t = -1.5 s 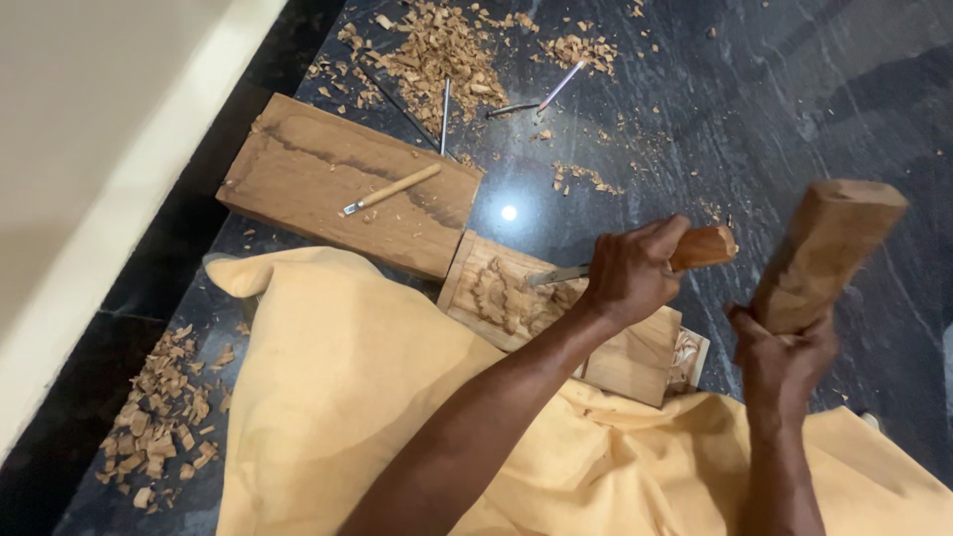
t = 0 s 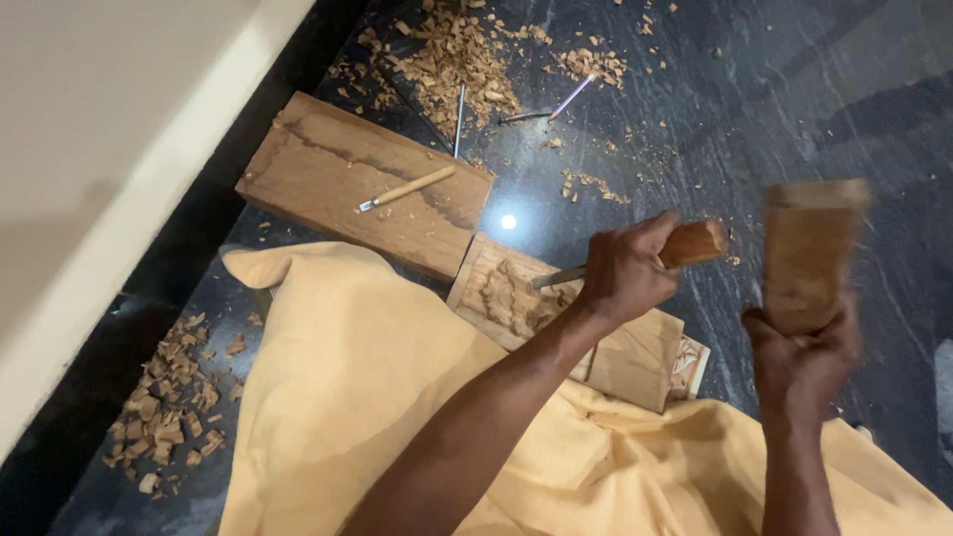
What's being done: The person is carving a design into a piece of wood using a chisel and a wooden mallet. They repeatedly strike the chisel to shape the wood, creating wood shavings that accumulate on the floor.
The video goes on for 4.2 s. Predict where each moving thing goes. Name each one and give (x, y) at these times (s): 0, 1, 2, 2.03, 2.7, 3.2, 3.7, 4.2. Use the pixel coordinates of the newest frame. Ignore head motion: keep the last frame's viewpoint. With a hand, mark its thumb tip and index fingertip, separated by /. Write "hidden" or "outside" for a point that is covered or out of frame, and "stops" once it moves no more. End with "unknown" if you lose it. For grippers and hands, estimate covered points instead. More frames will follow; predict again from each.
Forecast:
chisel with thick orange wooden handle: (679, 246) (709, 296) (722, 291) (718, 292) (695, 275) (717, 294) (695, 269) (696, 274)
wooden block mallet: (810, 259) (853, 328) (873, 327) (876, 329) (848, 304) (884, 315) (879, 314) (831, 293)
left hand: (676, 258)/(677, 230) (719, 315)/(701, 285) (712, 301)/(712, 280) (711, 300)/(709, 280) (694, 289)/(685, 267) (714, 300)/(711, 280) (699, 283)/(686, 261) (693, 288)/(689, 264)
right hand: (754, 315)/(805, 291) (770, 370)/(821, 360) (765, 357)/(823, 352) (767, 359)/(826, 353) (755, 339)/(813, 325) (777, 348)/(834, 342) (773, 351)/(836, 347) (742, 336)/(797, 320)

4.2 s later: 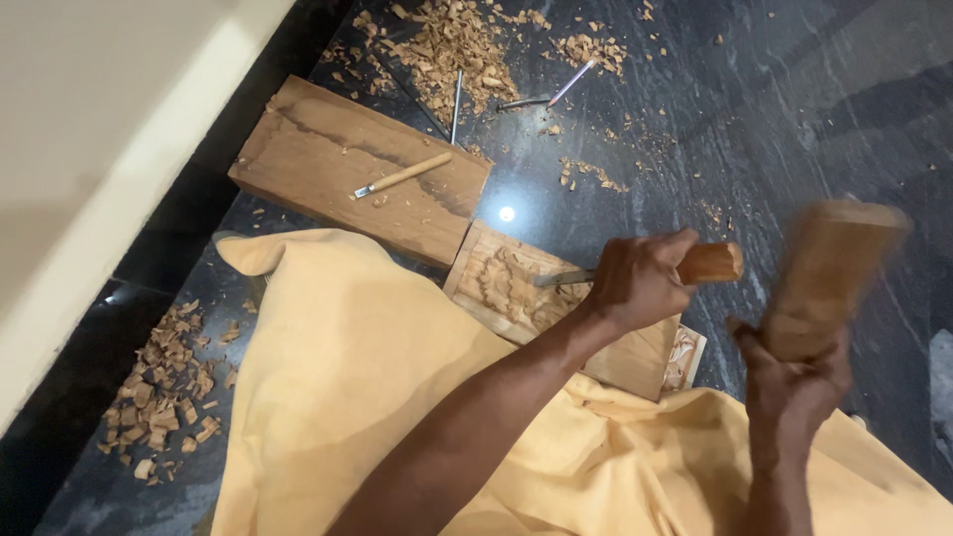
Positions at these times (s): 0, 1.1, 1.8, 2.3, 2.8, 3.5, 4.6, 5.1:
chisel with thick orange wooden handle: (694, 264) (690, 255) (684, 259) (708, 319) (684, 284) (699, 309) (698, 316) (676, 299)
wooden block mallet: (828, 283) (816, 292) (781, 293) (865, 352) (770, 329) (833, 332) (852, 329) (805, 330)
left hand: (691, 277)/(687, 254) (688, 266)/(683, 245) (683, 268)/(687, 248) (715, 326)/(702, 308) (689, 296)/(682, 274) (696, 313)/(697, 294) (697, 311)/(690, 302) (685, 304)/(676, 283)
right hand: (739, 326)/(794, 310) (733, 326)/(787, 321) (728, 328)/(774, 343) (766, 379)/(784, 388) (726, 380)/(784, 385) (749, 370)/(796, 379) (751, 373)/(815, 390) (739, 372)/(807, 393)

